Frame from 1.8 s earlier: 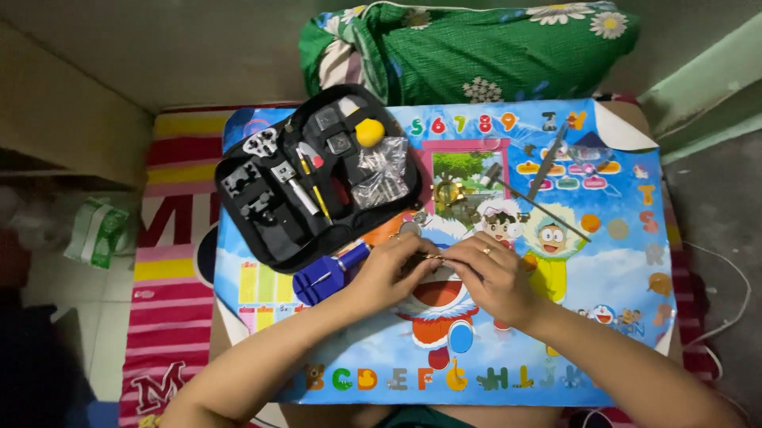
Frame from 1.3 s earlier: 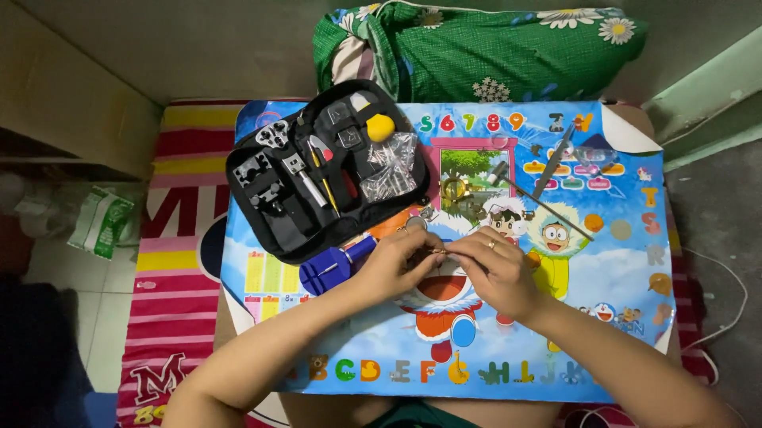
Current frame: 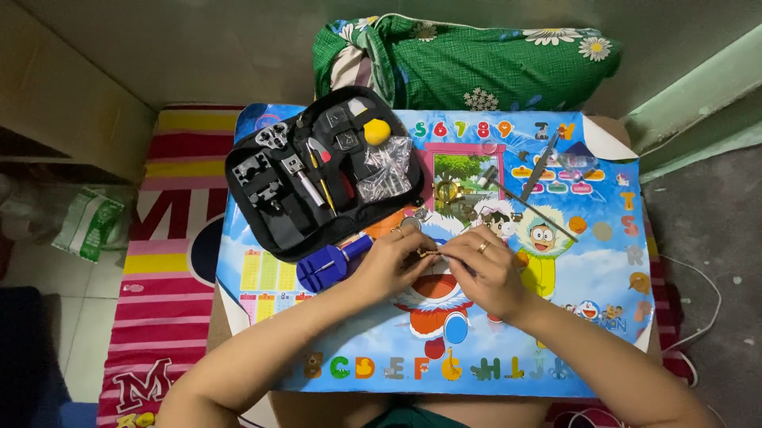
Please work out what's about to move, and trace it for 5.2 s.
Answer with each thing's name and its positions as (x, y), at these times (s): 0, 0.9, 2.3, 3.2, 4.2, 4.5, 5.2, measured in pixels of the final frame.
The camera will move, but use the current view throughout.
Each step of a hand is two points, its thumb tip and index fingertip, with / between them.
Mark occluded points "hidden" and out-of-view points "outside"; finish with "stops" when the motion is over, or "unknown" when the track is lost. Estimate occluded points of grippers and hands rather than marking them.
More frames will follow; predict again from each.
right hand: (448, 251)/(438, 253) (475, 223)/(466, 223) (453, 219)/(440, 218) (461, 241)/(444, 244) (448, 248)/(432, 249) stops

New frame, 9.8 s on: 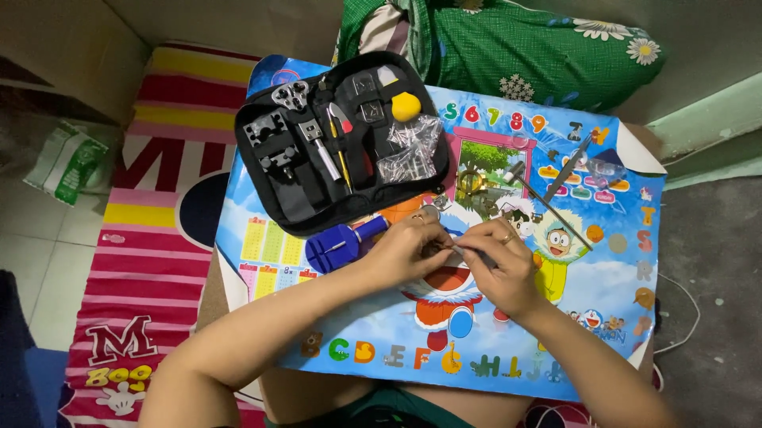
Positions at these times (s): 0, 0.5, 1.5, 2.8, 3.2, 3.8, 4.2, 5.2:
small watchmaker's hammer: (552, 210) (552, 210) (552, 210) (552, 210) (551, 202) (519, 280) (516, 289) (514, 274)
thin metal pin punch: (467, 250) hidden hidden hidden (493, 235) stops
right hand: (463, 243)/(453, 242) (460, 244)/(453, 247) (461, 249)/(450, 242) (453, 258)/(456, 248) (560, 215)/(557, 195) (521, 278)/(513, 269) (523, 289)/(519, 274) (528, 283)/(522, 274)

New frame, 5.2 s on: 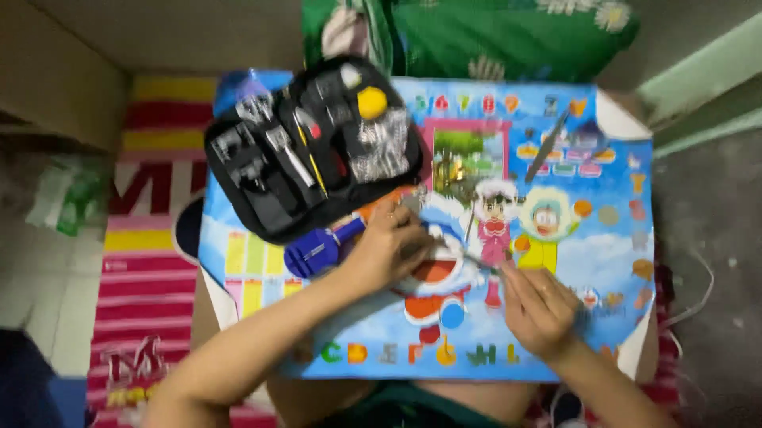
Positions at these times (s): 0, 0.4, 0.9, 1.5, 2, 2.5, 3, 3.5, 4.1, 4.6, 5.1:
small watchmaker's hammer: (494, 270) (568, 260) (537, 216) (529, 202) (542, 198) stops
metal watch band: (425, 243) (424, 251) (419, 245) (402, 240) (408, 242) (408, 244) (426, 248) (431, 251) (439, 250) (431, 248) (421, 242)
left hand: (431, 252)/(430, 249) (434, 261)/(433, 248) (425, 246)/(427, 240) (419, 242)/(414, 234) (426, 245)/(424, 240) (426, 244)/(425, 238) (433, 255)/(433, 243) (437, 257)/(436, 247) (444, 256)/(444, 246) (446, 253)/(443, 245) (438, 246)/(434, 238)
right hand: (515, 277)/(506, 269) (564, 261)/(559, 263) (544, 228)/(540, 214) (556, 213)/(541, 199) (577, 269)/(572, 265) (569, 297)/(573, 293) (511, 265)/(514, 260) (397, 160)/(387, 149) (403, 160)/(397, 157) unknown

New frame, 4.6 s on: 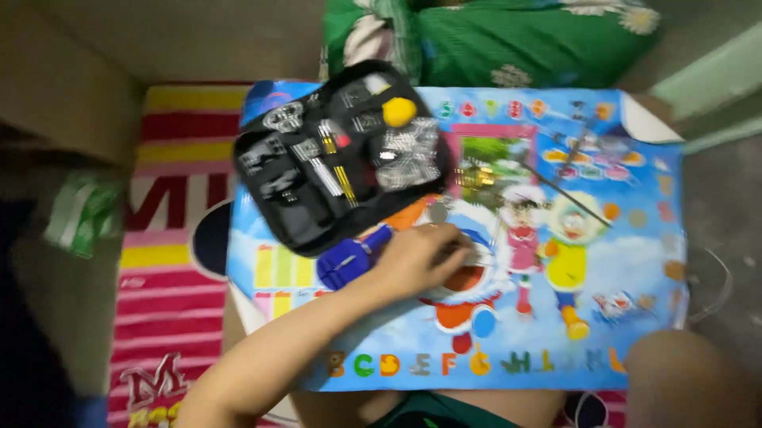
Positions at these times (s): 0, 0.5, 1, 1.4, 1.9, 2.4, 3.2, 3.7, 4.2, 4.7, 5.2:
thin metal pin punch: (483, 223) (483, 223) (483, 223) (483, 223) (485, 227) (455, 242) (460, 234) (456, 235) (464, 245) (505, 249) (505, 249)
left hand: (466, 255)/(462, 247) (458, 248)/(453, 240) (453, 245)/(450, 237) (448, 245)/(450, 236) (451, 247)/(451, 240) (448, 249)/(451, 241) (449, 250)/(453, 239) (445, 250)/(448, 238) (453, 250)/(455, 240) (447, 249)/(448, 238) (449, 249)/(449, 237)

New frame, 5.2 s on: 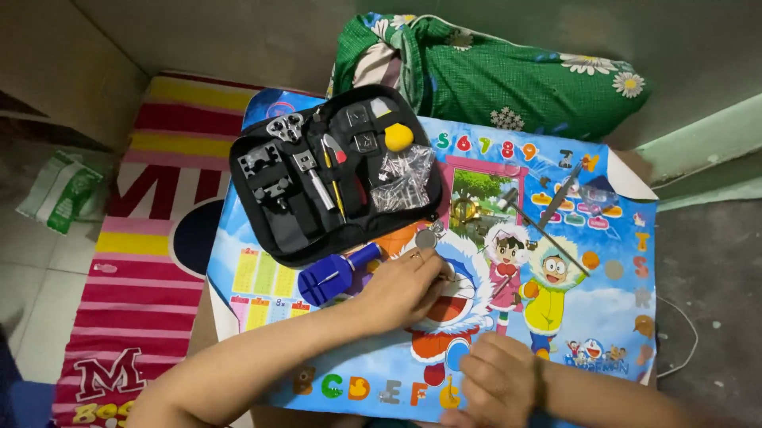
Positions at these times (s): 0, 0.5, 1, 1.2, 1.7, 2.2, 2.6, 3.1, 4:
metal watch band: (442, 278) (442, 287) (438, 281) (434, 287) (440, 283) (435, 293) (442, 297) stops
left hand: (442, 287)/(443, 276) (443, 291)/(444, 285) (440, 291)/(441, 282) (440, 292)/(441, 284) (449, 293)/(448, 287) (444, 299)/(440, 295) (444, 297)/(445, 295) (445, 298)/(445, 294) (444, 304)/(443, 298)
right hand: (443, 412)/(464, 387) (462, 242)/(461, 242) (442, 236)/(447, 235) (461, 247)/(460, 244) (481, 282)/(469, 276) (470, 297)/(457, 293) (468, 296)/(454, 294) (467, 296)/(457, 290) (463, 291)/(453, 295)

